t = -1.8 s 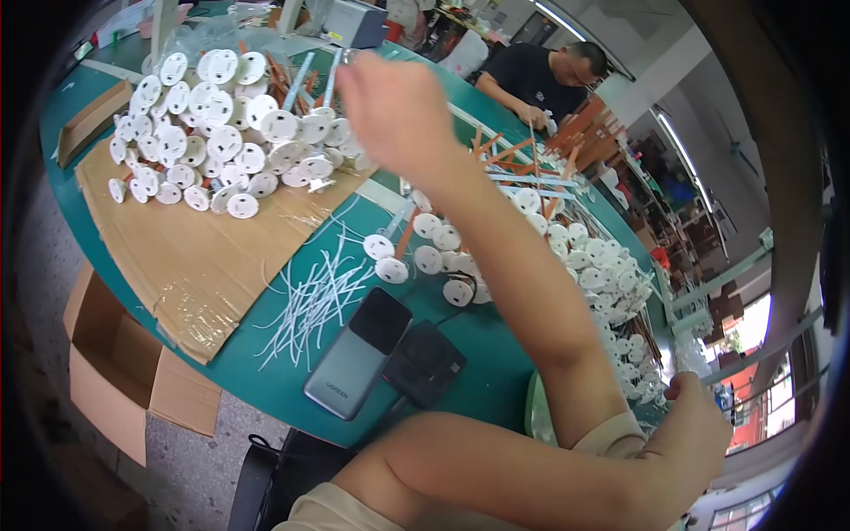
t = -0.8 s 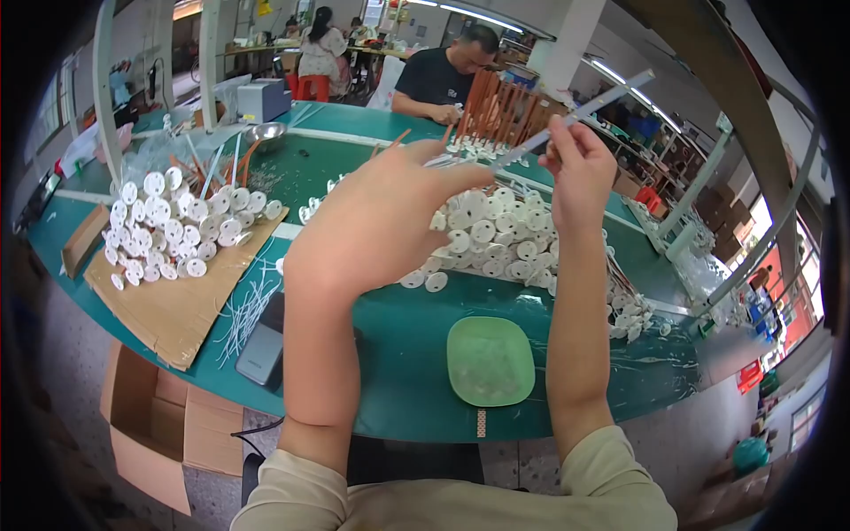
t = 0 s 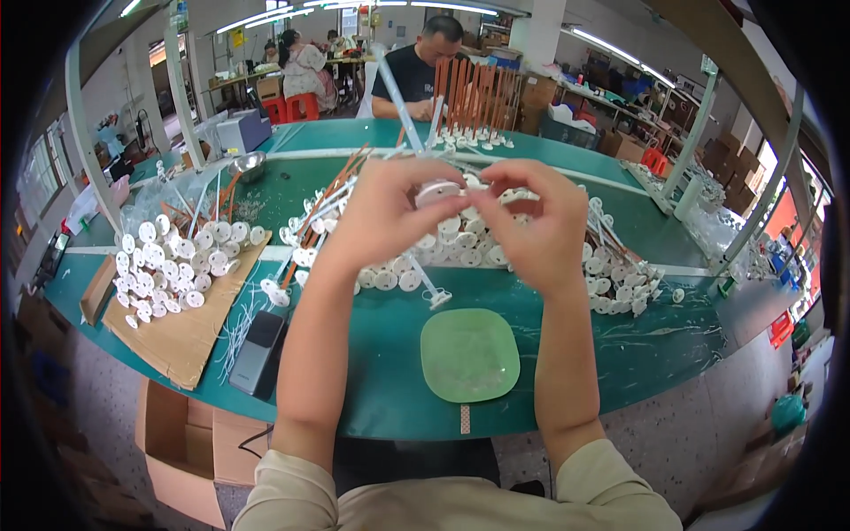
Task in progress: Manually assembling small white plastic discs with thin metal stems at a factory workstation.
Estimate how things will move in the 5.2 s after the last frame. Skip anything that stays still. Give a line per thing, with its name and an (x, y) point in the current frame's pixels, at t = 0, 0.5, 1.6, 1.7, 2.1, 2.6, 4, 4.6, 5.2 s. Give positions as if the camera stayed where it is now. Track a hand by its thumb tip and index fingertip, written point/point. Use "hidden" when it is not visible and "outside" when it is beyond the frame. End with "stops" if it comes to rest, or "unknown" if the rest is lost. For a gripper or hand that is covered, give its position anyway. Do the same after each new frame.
LED strip with white disc base: (406, 125) (458, 124) (449, 121) (448, 119) (476, 127) (665, 287) (696, 280) (697, 293) (697, 293)
left hand: (447, 208)/(452, 192) (478, 228)/(489, 206) (478, 226)/(487, 196) (478, 226)/(485, 197) (474, 265)/(487, 246) (416, 300)/(429, 158) (375, 319)/(369, 308) unknown
right hand: (467, 199)/(475, 183) (490, 211)/(494, 193) (486, 211)/(484, 189) (485, 211)/(482, 189) (504, 194)/(494, 176) (678, 272)/(671, 280) (700, 294)/(702, 298) (681, 328)/(677, 333) (605, 353)/(608, 356)

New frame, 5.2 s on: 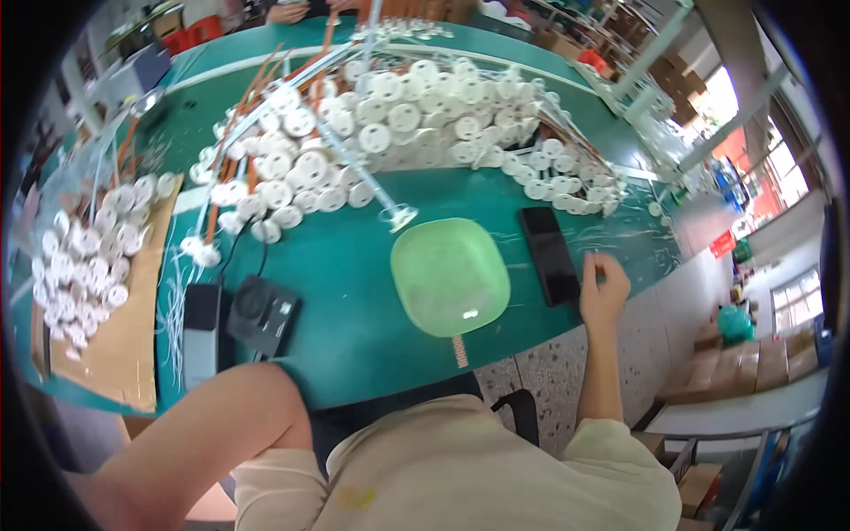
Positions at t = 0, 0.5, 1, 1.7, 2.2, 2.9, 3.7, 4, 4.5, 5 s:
LED strip with white disc base: (353, 165) (333, 141) (374, 59) (366, 41) (397, 82) (438, 141) hidden hidden (354, 241) (289, 390)
right hand: (584, 258)/(587, 261) (388, 213)/(377, 191) (514, 151)/(516, 107) (498, 164)/(488, 129) (460, 244)/(455, 236) (427, 255)/(430, 242) (445, 252)/(443, 236) (431, 251)/(435, 247) (459, 260)/(461, 248) (472, 414)/(471, 406)

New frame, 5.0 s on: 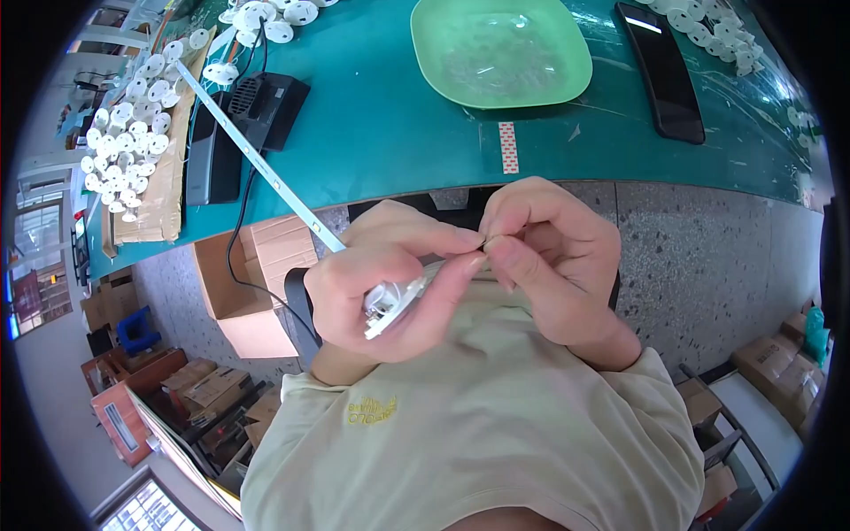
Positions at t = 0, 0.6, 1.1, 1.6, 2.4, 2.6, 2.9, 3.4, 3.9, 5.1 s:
LED strip with white disc base: (279, 186) (290, 204) (284, 197) (265, 201) (280, 212) (261, 221) (265, 211) (271, 177) (107, 162) hidden
tiny clear plastic piece: (483, 247) (475, 289) (479, 275) (490, 266) hidden hidden hidden hidden hidden hidden
left hand: (474, 265)/(415, 264) (462, 289)/(404, 305) (457, 284)/(403, 303) (453, 284)/(404, 279) (307, 373)/(401, 241) (325, 371)/(416, 275) (285, 371)/(361, 315) (321, 364)/(417, 321) (206, 240)/(287, 184) (249, 13)/outside
right hand: (496, 243)/(496, 227) (490, 292)/(488, 266) (489, 276)/(502, 265) (500, 254)/(509, 251) (420, 301)/(429, 298) (395, 313)/(426, 294) (402, 321)/(410, 305) (426, 312)/(418, 311) (444, 236)/(455, 236) (628, 117)/(627, 120)

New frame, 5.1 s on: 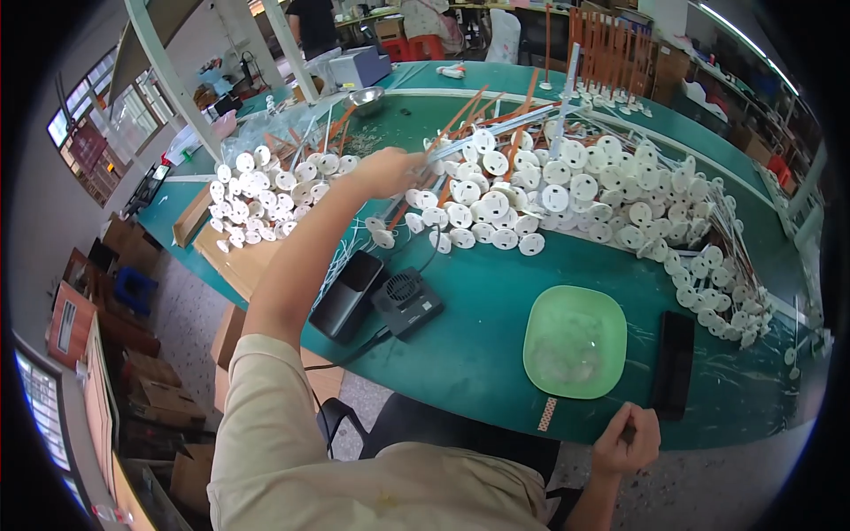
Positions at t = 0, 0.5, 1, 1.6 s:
LED strip with white disc base: (471, 138) (446, 155) (494, 420) (491, 433)
left hand: (417, 180)/(425, 166) (407, 161)/(411, 155) (487, 455)/(522, 438) (473, 479)/(496, 472)
right hand: (631, 404)/(629, 406) (633, 400)/(633, 401) (540, 463)/(564, 456) (502, 474)/(511, 466)

